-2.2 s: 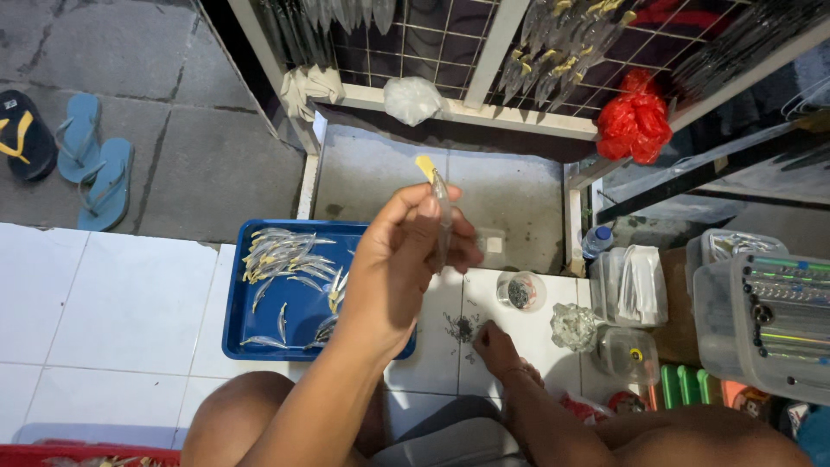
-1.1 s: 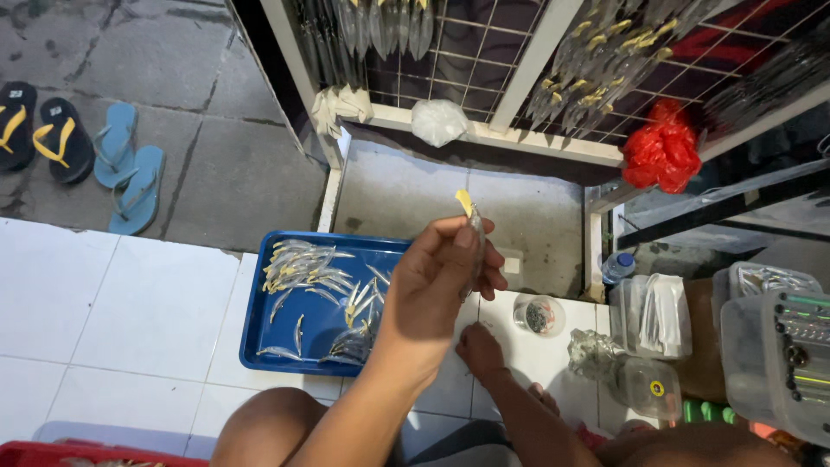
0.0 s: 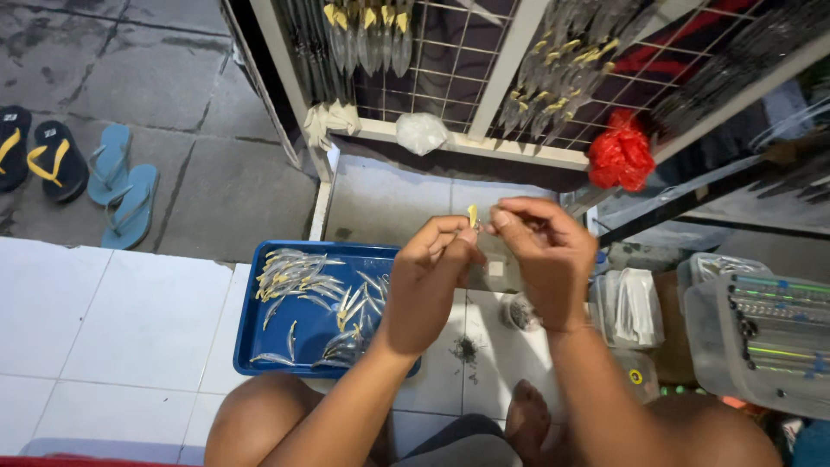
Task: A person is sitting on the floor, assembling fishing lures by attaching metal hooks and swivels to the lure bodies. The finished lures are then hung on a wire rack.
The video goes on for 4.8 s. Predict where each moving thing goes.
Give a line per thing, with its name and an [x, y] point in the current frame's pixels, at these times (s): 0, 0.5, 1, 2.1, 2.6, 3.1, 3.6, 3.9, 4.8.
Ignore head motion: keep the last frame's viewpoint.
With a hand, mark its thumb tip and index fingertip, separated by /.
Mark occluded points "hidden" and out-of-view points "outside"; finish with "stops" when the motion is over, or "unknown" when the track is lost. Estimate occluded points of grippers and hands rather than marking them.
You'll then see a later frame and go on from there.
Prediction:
clear lure with yellow lip: [472, 226] [509, 249] [497, 241] [558, 236] [550, 257] [511, 278] hidden hidden hidden
clear lure with yellow lip: hidden hidden hidden hidden [414, 207] [484, 224] [489, 197] [505, 199] [510, 197]
left hand: [471, 230]/[482, 235] [504, 257]/[517, 259] [496, 245]/[505, 255] [393, 319]/[404, 303] [404, 197]/[406, 192] [446, 206]/[466, 199] [478, 210]/[493, 195] [498, 220]/[519, 201] [502, 216]/[516, 214]
right hand: [494, 215]/[505, 198] [528, 242]/[521, 240] [509, 257]/[506, 241] [575, 225]/[564, 220] [555, 232]/[550, 220] [529, 262]/[528, 251] [473, 281]/[467, 280] [484, 332]/[482, 322] [483, 252]/[484, 259]

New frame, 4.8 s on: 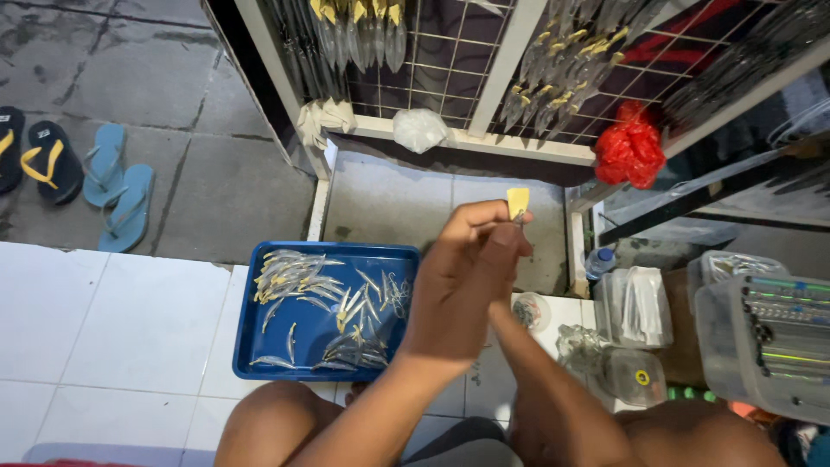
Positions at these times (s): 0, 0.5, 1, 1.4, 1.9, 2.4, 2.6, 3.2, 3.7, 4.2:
clear lure with yellow lip: hidden hidden hidden hidden hidden [505, 280] [550, 267] [570, 261] [567, 272] [511, 282]
clear lure with yellow lip: [517, 211] [532, 181] [541, 220] [543, 222] [526, 215] [545, 219] [570, 226] [606, 229] [589, 227] [546, 237]
clear lure with yellow lip: hidden hidden hidden hidden hidden hidden hidden hidden [383, 229] [489, 211]
left hand: [508, 233]/[524, 228] [525, 190]/[532, 180] [531, 227]/[541, 227] [526, 225]/[548, 231] [524, 220]/[539, 225] [472, 181]/[474, 169] [378, 213]/[371, 215] [376, 316]/[375, 310] [382, 223]/[382, 234] [430, 190]/[432, 200]
right hand: [488, 252]/[488, 260] [553, 197]/[562, 185] [571, 222]/[568, 215] [560, 229]/[559, 224] [549, 218]/[552, 198] [566, 207]/[560, 196] [586, 206]/[589, 192] [641, 207]/[646, 194] [606, 200]/[600, 188] [568, 206]/[563, 184]

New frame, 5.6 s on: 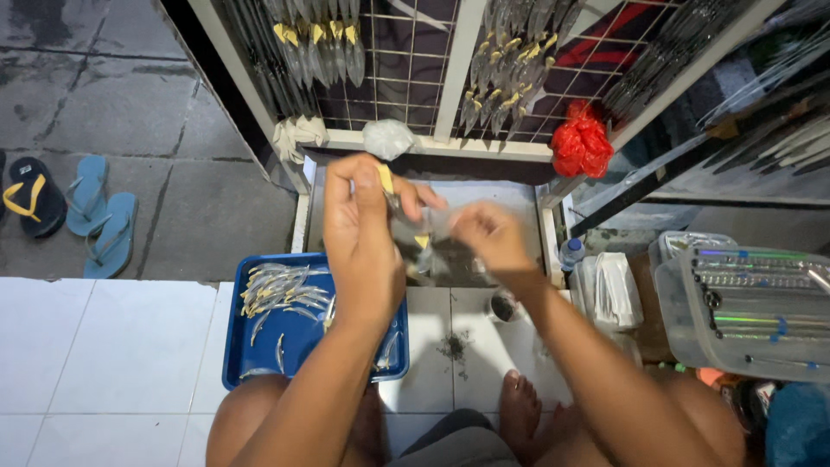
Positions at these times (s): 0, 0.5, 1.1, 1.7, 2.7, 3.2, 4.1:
clear lure with yellow lip: [424, 256] [390, 249] hidden hidden hidden [461, 269] [505, 232]
clear lure with yellow lip: [434, 226] hidden hidden hidden hidden [484, 251] [523, 222]
clear lure with yellow lip: [394, 195] [373, 193] [388, 194] [414, 203] [469, 204] [509, 210] [546, 204]
left hand: [358, 171]/[384, 175] [346, 179]/[393, 197] [371, 183]/[413, 193] [403, 191]/[426, 189] [466, 207]/[473, 214] [390, 164]/[394, 163] [362, 321]/[345, 313]
right hand: [453, 219]/[452, 222] [466, 330]/[465, 330] [459, 345]/[462, 346] [463, 240]/[461, 244] [486, 209]/[495, 174] [521, 191]/[529, 182] [565, 192]/[572, 182]

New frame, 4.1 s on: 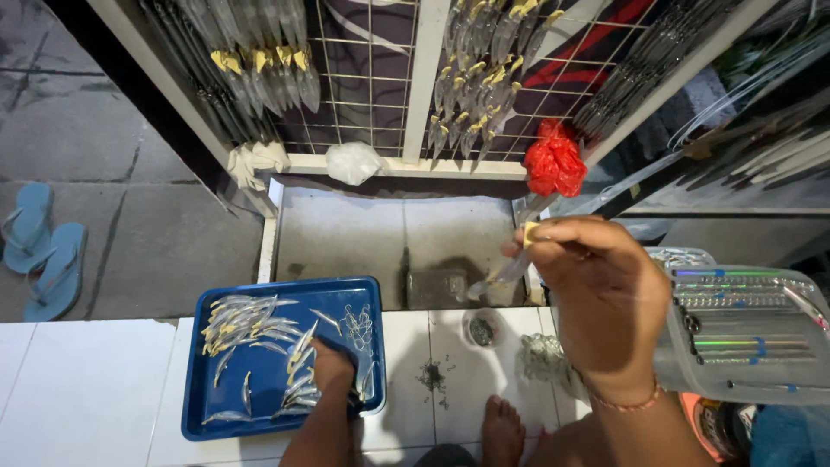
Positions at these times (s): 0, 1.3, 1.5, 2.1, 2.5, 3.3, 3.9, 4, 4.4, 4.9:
clear lure with yellow lip: [493, 282] [425, 332] [415, 337] hidden hidden hidden hidden hidden hidden hidden
clear lure with yellow lip: [517, 261] [440, 294] [434, 295] hidden hidden hidden hidden hidden hidden hidden
clear lure with yellow lip: hidden [399, 225] [389, 229] [400, 221] [364, 201] [377, 211] [383, 206] [390, 204] [452, 255] [492, 271]
left hand: [338, 352]/[320, 344] [383, 242]/[406, 199] [387, 256]/[406, 213] [396, 269]/[425, 218] [356, 248]/[392, 203] [371, 251]/[400, 211] [385, 240]/[394, 199] [394, 237]/[399, 194] [469, 266]/[468, 228] [514, 284]/[511, 249]
right hand: [537, 249]/[545, 236] [462, 272]/[468, 258] [445, 280]/[456, 258] [432, 354]/[434, 353] [437, 367]/[433, 365] [434, 368]/[432, 365] [448, 296]/[443, 287] [449, 244]/[448, 237] [497, 233]/[495, 224] [542, 239]/[537, 231]

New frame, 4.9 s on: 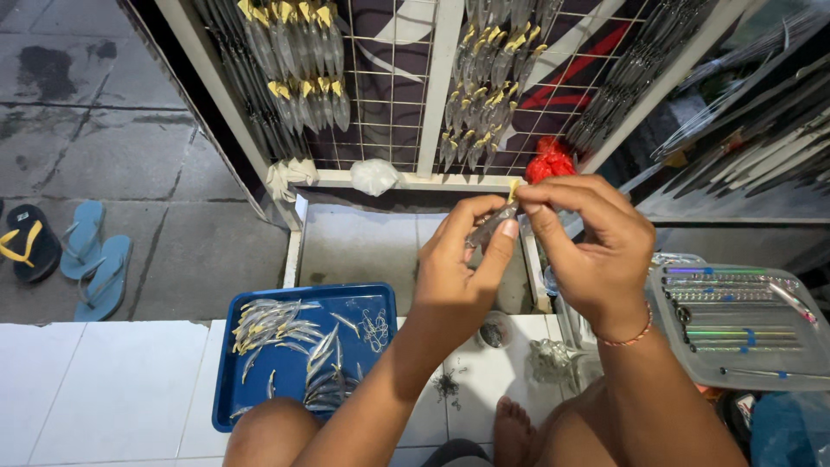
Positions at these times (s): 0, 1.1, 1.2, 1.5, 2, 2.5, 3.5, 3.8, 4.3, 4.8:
clear lure with yellow lip: [493, 223] [401, 63] [387, 11] outside hidden hidden hidden hidden hidden hidden
left hand: [509, 228]/[507, 208] [400, 62]/[397, 63] [389, 0]/[387, 10] outside outside outside [289, 124]/[284, 130] [368, 360]/[369, 362] [329, 342]/[320, 327] [348, 333]/[350, 331]
right hand: [529, 197]/[525, 190] [468, 204]/[461, 184] [453, 217]/[444, 195] [415, 261]/[385, 249] [401, 261]/[381, 247] [402, 262]/[384, 248] [447, 269]/[448, 265] [491, 286]/[491, 288] [484, 299]/[479, 294] [471, 304]/[467, 302]

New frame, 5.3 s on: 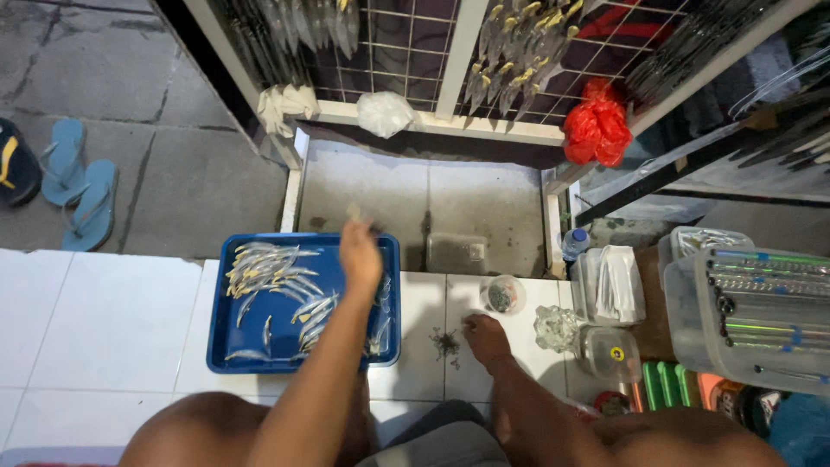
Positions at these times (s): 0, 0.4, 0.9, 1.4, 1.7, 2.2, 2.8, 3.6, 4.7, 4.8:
clear lure with yellow lip: [357, 218] [402, 219] [399, 222] [400, 222] [400, 221] [407, 229] [458, 232] [554, 224] [549, 232] [533, 243]
clear lure with yellow lip: hidden hidden hidden hidden hidden hidden hidden hidden [407, 230] [434, 199]
left hand: [356, 228]/[360, 222] [400, 207]/[423, 212] [395, 208]/[421, 215] [394, 206]/[422, 216] [396, 205]/[425, 216] [405, 212]/[432, 219] [458, 241]/[467, 241] [374, 206]/[362, 203] [415, 229]/[406, 220] [448, 212]/[441, 191]
right hand: [465, 328]/[464, 321] [454, 333]/[454, 330] [445, 338]/[446, 332] [453, 327]/[454, 321] [442, 335]/[443, 338] [445, 330]/[450, 330] [464, 232]/[461, 224] [581, 227]/[571, 222] [564, 220]/[564, 217] [553, 218]/[550, 212]

